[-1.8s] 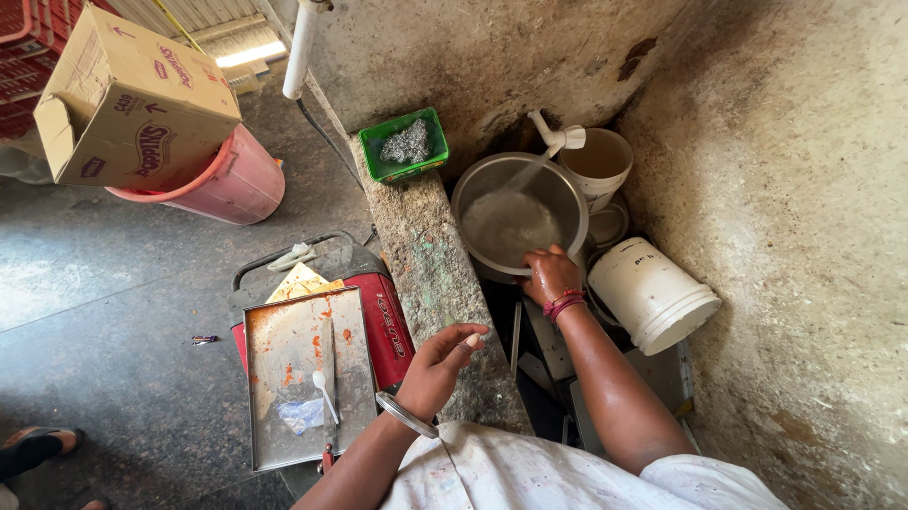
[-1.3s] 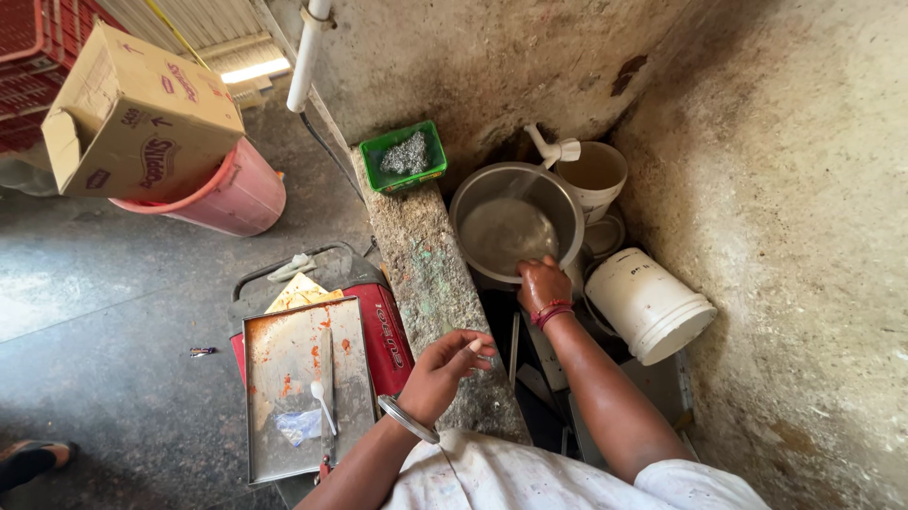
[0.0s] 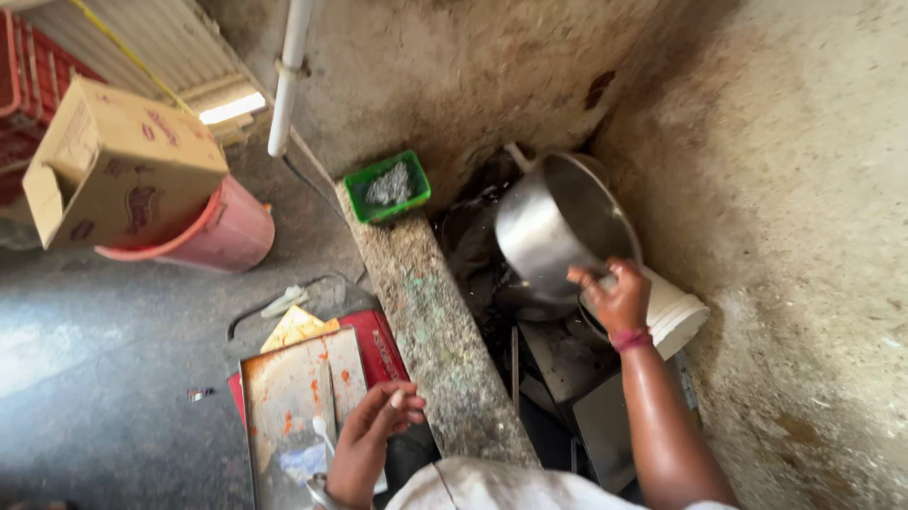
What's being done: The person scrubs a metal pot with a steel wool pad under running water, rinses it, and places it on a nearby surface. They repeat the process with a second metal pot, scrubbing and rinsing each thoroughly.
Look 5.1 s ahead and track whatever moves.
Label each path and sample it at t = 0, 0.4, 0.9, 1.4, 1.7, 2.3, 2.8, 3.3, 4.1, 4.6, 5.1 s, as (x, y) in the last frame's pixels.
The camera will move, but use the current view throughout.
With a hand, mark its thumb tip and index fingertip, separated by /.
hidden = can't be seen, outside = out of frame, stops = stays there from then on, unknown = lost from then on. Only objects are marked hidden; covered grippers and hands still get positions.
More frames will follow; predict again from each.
large steel pot: (565, 229) (540, 209) (519, 235) (496, 238) (501, 236) (500, 238) (488, 214) (504, 234) (500, 227) (496, 217) (512, 242)
left hand: (398, 400)/(414, 390) (417, 399)/(432, 392) (406, 406)/(422, 399) (407, 404)/(423, 400) (407, 405)/(422, 400) (413, 403)/(429, 399) (410, 405)/(426, 401) (406, 407)/(421, 403) (408, 403)/(422, 399) stops
right hand: (575, 270)/(587, 269) (612, 251)/(579, 243) (589, 257)/(563, 252) (547, 242)/(534, 244) (549, 236)/(530, 246) (551, 223)/(526, 232) (528, 198)/(512, 193) (566, 235)/(542, 246) (556, 243)/(533, 240) (523, 211)/(513, 208) (574, 259)/(546, 248)

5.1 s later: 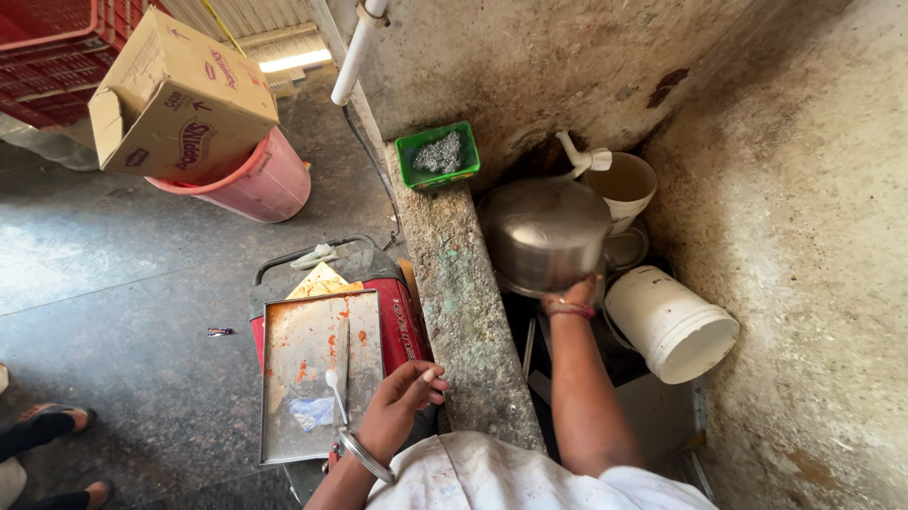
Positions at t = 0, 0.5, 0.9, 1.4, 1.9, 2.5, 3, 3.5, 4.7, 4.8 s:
large steel pot: (545, 235) (530, 239) (545, 236) (554, 239) (528, 255) (518, 260) (520, 268) (521, 266) (539, 272) (561, 287)
white plastic tap knob: (599, 160) (599, 160) (599, 160) (599, 160) (599, 160) (590, 164) (582, 170) (585, 173) (601, 161) (601, 161)
left hand: (427, 376)/(440, 374) (436, 374)/(448, 373) (412, 380)/(425, 378) (450, 359)/(457, 353) (534, 221)/(526, 213) (556, 192)/(559, 169) (574, 180)/(574, 169) (567, 194)/(562, 178) (591, 214)/(605, 171) (553, 257)/(574, 216)
right hand: (606, 261)/(578, 246) (541, 256)/(553, 244) (527, 266)/(561, 257) (531, 288)/(553, 280) (519, 318)/(527, 305) (509, 322)/(519, 314) (512, 332)/(523, 325) (515, 332)/(524, 325) (532, 338)/(546, 331) (547, 343)/(566, 339)

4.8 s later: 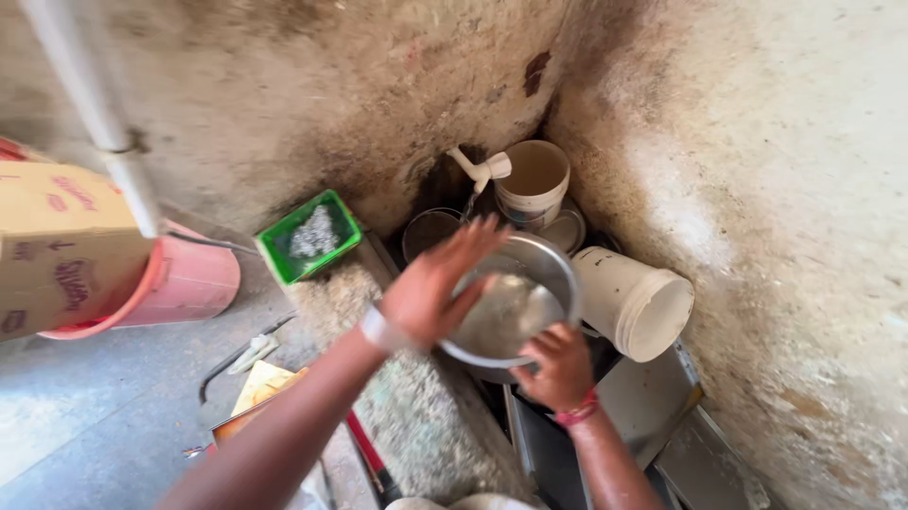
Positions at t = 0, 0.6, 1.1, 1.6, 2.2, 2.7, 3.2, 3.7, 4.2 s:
large steel pot: (506, 302) (623, 371) (495, 502) (500, 450) (508, 410) (512, 426) (536, 386) (596, 199) (673, 166)
left hand: (477, 288)/(485, 239) (417, 477)/(429, 444) (383, 506)/(399, 497) (415, 487)/(368, 438) (432, 424)/(387, 378) (431, 430)/(397, 382) (363, 429)/(348, 380) outside/(310, 487) (281, 499)/(283, 472)
right hand: (511, 364)/(527, 355) (599, 419)/(647, 421) outside (487, 491)/(486, 474) (504, 422)/(504, 404) (558, 504)/(565, 458) (620, 417)/(619, 405) (685, 209)/(666, 217) (761, 218)/(703, 195)

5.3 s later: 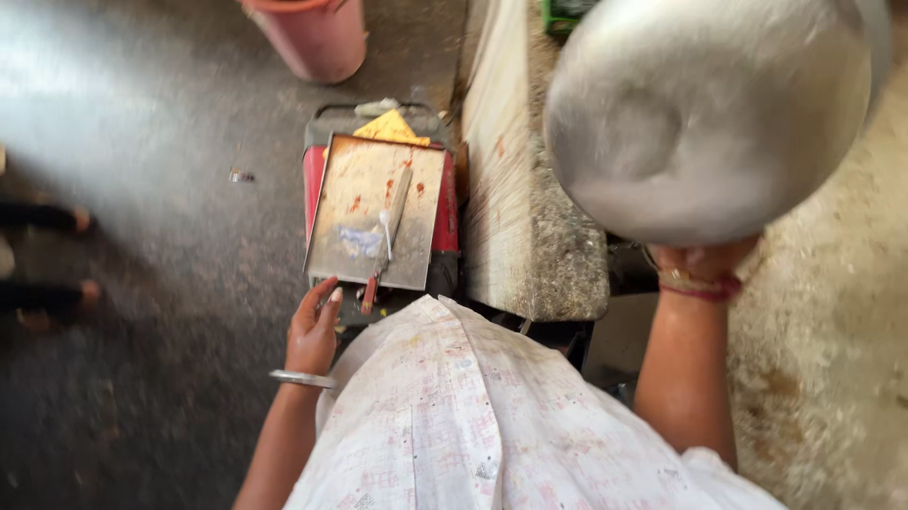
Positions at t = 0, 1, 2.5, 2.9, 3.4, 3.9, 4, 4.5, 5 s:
large steel pot: (709, 116) (360, 353) outside outside outside outside outside outside outside
left hand: (340, 294)/(336, 279) outside outside outside outside outside outside outside outside
right hand: (771, 170)/(728, 150) (384, 318)/(389, 301) outside outside outside outside outside outside outside

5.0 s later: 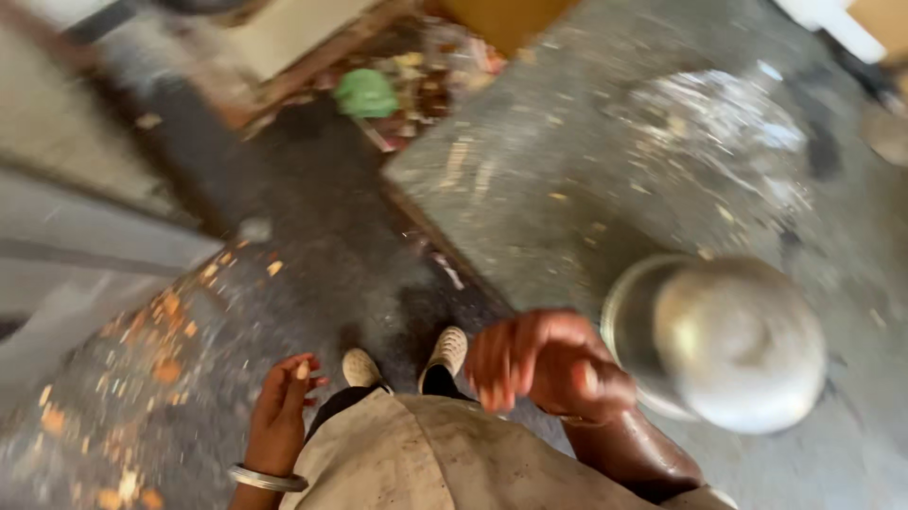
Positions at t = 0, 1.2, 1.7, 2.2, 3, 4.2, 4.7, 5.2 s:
left hand: (297, 372)/(307, 360) outside outside outside outside outside outside outside
right hand: (595, 377)/(538, 387) outside outside outside outside outside outside outside

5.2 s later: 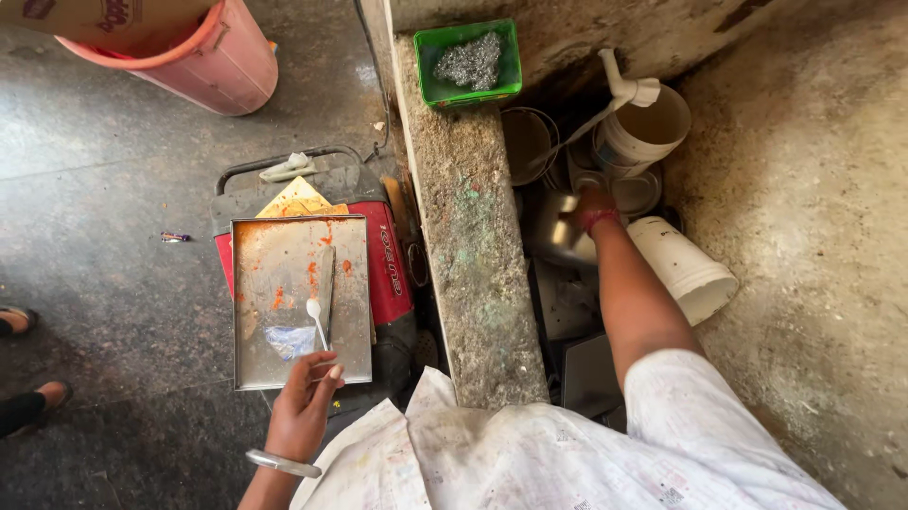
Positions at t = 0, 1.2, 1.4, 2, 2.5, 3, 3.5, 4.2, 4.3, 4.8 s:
smaller steel pot: (563, 227) (565, 166) (566, 173) (577, 176) (563, 166) (548, 173) (608, 168) (552, 156) (550, 148) (583, 180)
left hand: (338, 371)/(335, 357) (342, 370)/(341, 356) (342, 371)/(343, 356) (299, 374)/(302, 361) (307, 363)/(308, 349) (310, 375)/(310, 361) (322, 365)/(321, 350) (323, 376)/(325, 367) (328, 375)/(330, 365) (341, 366)/(336, 351)
right hand: (550, 218)/(577, 188) (549, 229)/(555, 209) (539, 230)/(558, 218) (539, 218)/(559, 207) (545, 213)/(567, 204) (525, 205)/(551, 200) (552, 192)/(572, 191) (581, 129)/(569, 149) (581, 124)/(563, 144) (615, 220)/(583, 207)

